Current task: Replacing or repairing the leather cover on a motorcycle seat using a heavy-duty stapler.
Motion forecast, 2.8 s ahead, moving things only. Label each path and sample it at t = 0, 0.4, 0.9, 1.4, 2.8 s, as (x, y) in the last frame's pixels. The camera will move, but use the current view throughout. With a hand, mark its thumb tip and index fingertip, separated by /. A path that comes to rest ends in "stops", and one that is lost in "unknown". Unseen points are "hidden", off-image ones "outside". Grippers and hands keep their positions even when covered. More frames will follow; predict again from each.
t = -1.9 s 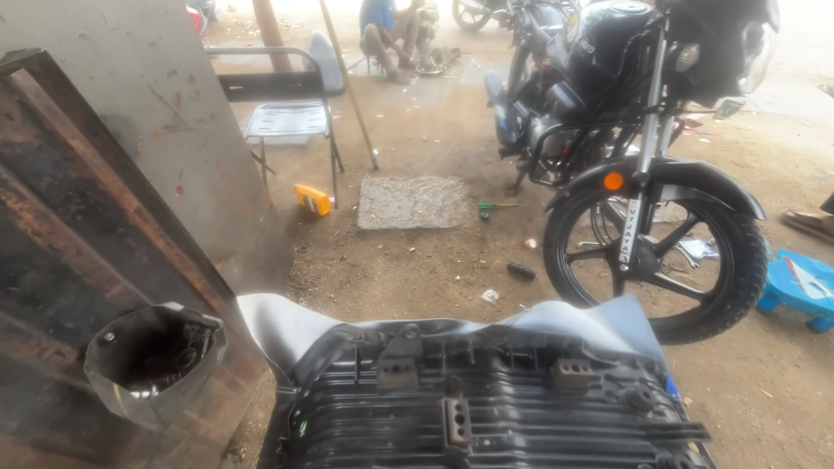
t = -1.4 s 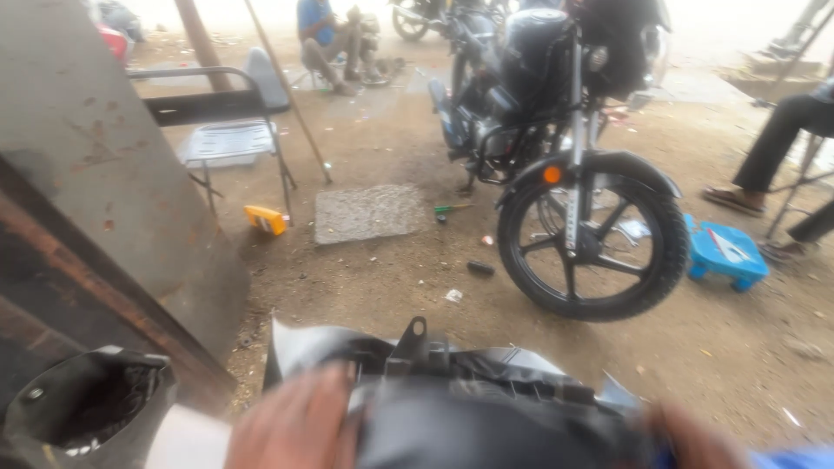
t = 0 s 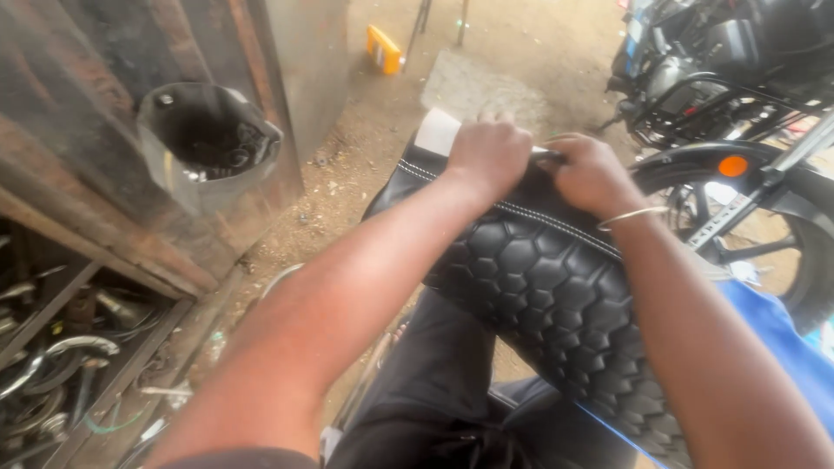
motorcycle seat with black and blue leather cover: (573, 306) (592, 314) (592, 307) (489, 277) (502, 286)
left hand: (518, 149)/(513, 150) (533, 129)/(528, 137) (499, 174)/(492, 198) (444, 401)/(447, 396) (470, 373)/(453, 384)
right hand: (541, 170)/(542, 159) (563, 159)/(567, 159) (523, 168)/(544, 184) (478, 411)/(492, 388) (489, 392)/(495, 364)

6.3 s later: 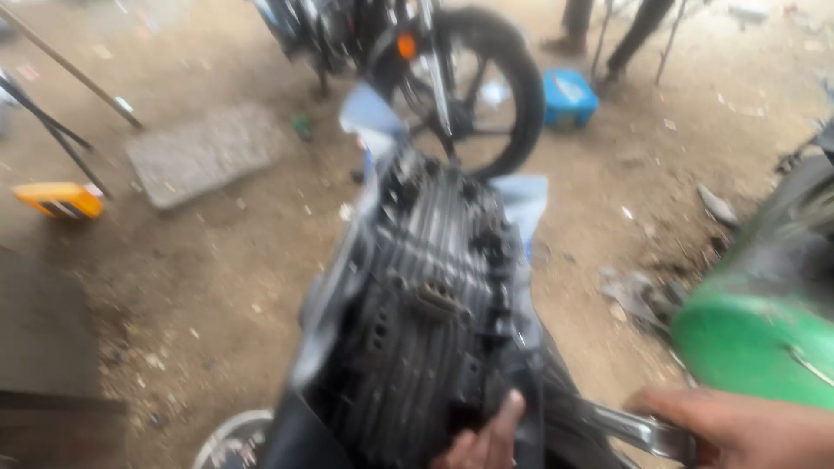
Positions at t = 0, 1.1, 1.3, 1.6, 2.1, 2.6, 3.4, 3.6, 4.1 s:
motorcycle seat with black and blue leather cover: hidden (398, 279) (393, 265) (399, 278) (422, 281) (436, 249) (421, 242) (445, 215) (475, 223)
silver heavy-duty staple gun: (645, 434) (589, 426) (554, 424) (562, 447) (546, 432) (648, 400) (559, 380) (553, 378) (567, 338)
right hand: outside/(622, 424) (613, 444)/(568, 411) (590, 456)/(575, 439) (580, 464)/(581, 446) (571, 449)/(566, 427) (670, 431)/(632, 389) (604, 377)/(588, 372) (610, 379)/(600, 375) (607, 377)/(596, 361)

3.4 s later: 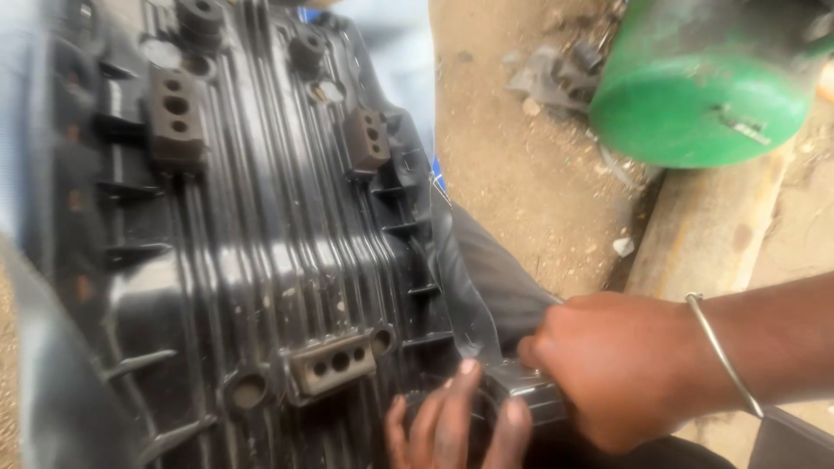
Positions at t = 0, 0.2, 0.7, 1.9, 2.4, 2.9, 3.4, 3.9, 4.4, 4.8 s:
motorcycle seat with black and blue leather cover: (261, 274) (267, 237) (306, 299) (248, 311) (245, 307) (240, 301) (233, 292) (203, 300) (216, 312) (217, 305)
silver heavy-duty staple gun: (528, 388) (524, 396) (539, 368) (524, 405) (525, 406) (530, 397) (532, 344) stops
left hand: (528, 421)/(507, 398) (523, 406)/(536, 385) (473, 417)/(400, 361) (482, 430)/(468, 397) unknown
right hand: (590, 401)/(565, 381) (599, 405)/(582, 383) (598, 427)/(575, 376) (536, 415)/(527, 389) (562, 409)/(568, 386) (584, 422)/(537, 361) (545, 369)/(505, 356) (446, 306)/(431, 300) (444, 311)/(441, 289) (442, 304)/(433, 302)

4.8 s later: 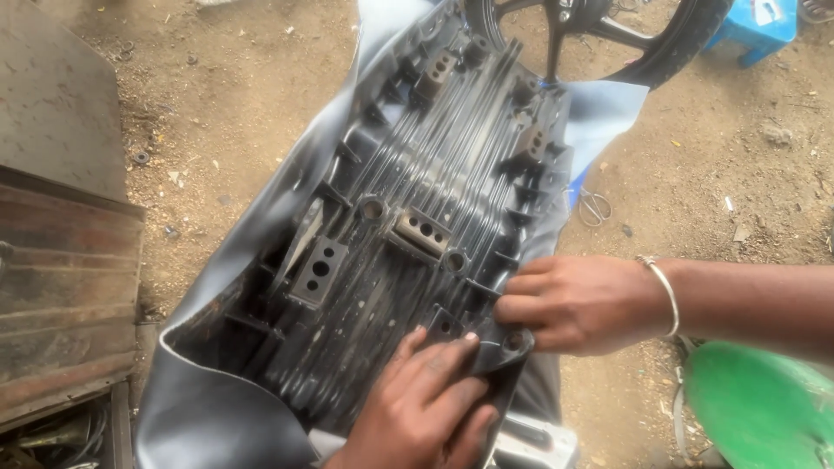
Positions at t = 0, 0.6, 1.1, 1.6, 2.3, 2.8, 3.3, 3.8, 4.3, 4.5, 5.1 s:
motorcycle seat with black and blue leather cover: (410, 228) (410, 223) (413, 229) (400, 264) (377, 268) (393, 248) (412, 265) (416, 278) (424, 251) (422, 245) (419, 236)
silver heavy-duty staple gun: (532, 446) (532, 446) (532, 446) (532, 446) (696, 425) (599, 322) (619, 370) (576, 325) (622, 331) (628, 330) (690, 373)
left hand: (487, 411)/(474, 388) (487, 412)/(478, 380) (491, 411)/(482, 373) (491, 427)/(482, 367) (457, 423)/(457, 358) (458, 404)/(455, 369) (466, 377)/(481, 261) (466, 377)/(493, 305) (519, 307)/(491, 295) (492, 330)/(471, 317) (635, 313)/(599, 254)
right hand: (520, 348)/(517, 341) (523, 342)/(523, 335) (519, 338)/(526, 320) (550, 422)/(540, 389) outside/(691, 382) (621, 348)/(606, 330) (625, 392)/(599, 362) (623, 357)/(593, 309) (658, 345)/(628, 305) (658, 342)/(630, 305) (698, 391)/(692, 354)

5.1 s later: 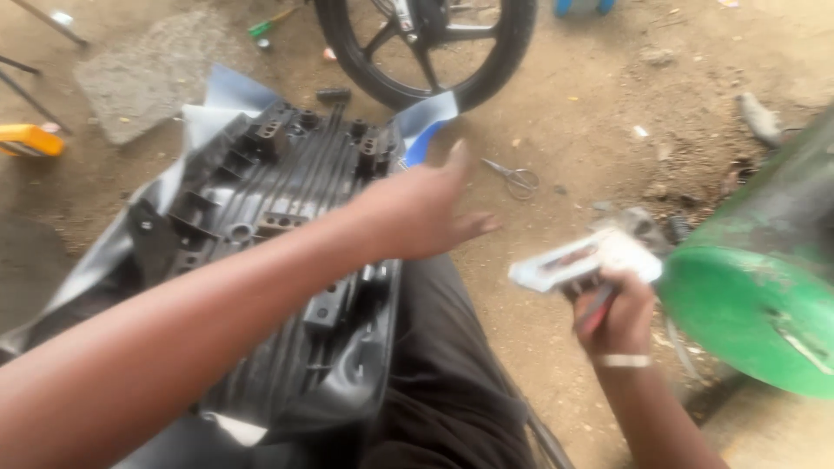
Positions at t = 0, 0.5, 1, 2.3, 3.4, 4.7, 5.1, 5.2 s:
motorcycle seat with black and blue leather cover: (267, 234) (277, 268) (248, 292) (210, 265) (193, 300) (172, 266) (166, 281) (167, 287)
silver heavy-duty staple gun: (586, 264) (475, 403) hidden outside stops
left hand: (477, 227)/(445, 192) (270, 361)/(256, 278) (132, 391)/(180, 355) (211, 116)/(223, 124) (334, 176)/(323, 119) (395, 139)/(390, 110) (353, 77)/(353, 76) (354, 69)/(355, 70)
right hand: (603, 278)/(596, 249) (456, 467)/(440, 410) (384, 323)/(355, 250) (357, 347)/(363, 329) (449, 170)/(507, 69) (402, 149)/(401, 96) (407, 113)/(393, 93) (408, 97)/(405, 91)

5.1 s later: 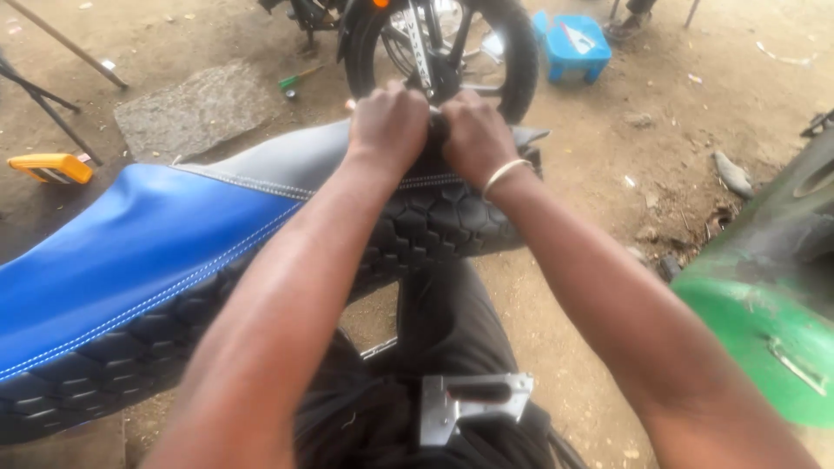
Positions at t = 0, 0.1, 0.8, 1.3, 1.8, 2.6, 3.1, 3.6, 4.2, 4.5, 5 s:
motorcycle seat with black and blue leather cover: (241, 267) (240, 274) (296, 253) (282, 246) (259, 268) (262, 274) (288, 313) (348, 332) (358, 326) (358, 320) (345, 318)
left hand: (412, 108)/(410, 109) (412, 103)/(411, 105) (422, 126)/(401, 122) (434, 142)/(421, 139) (422, 121)/(418, 123) (421, 112)/(419, 116) (464, 190)/(453, 196) (501, 340)/(468, 355) (513, 370)/(482, 380) (505, 361)/(492, 368) (489, 346)/(473, 355)
right hand: (455, 136)/(444, 121) (456, 124)/(453, 120) (444, 123)/(447, 133) (458, 121)/(457, 121) (450, 137)/(455, 145) (459, 123)/(471, 131) (498, 209)/(499, 223) (546, 363)/(529, 355) (538, 362)/(526, 357) (521, 378)/(504, 373) (505, 363)/(500, 355)

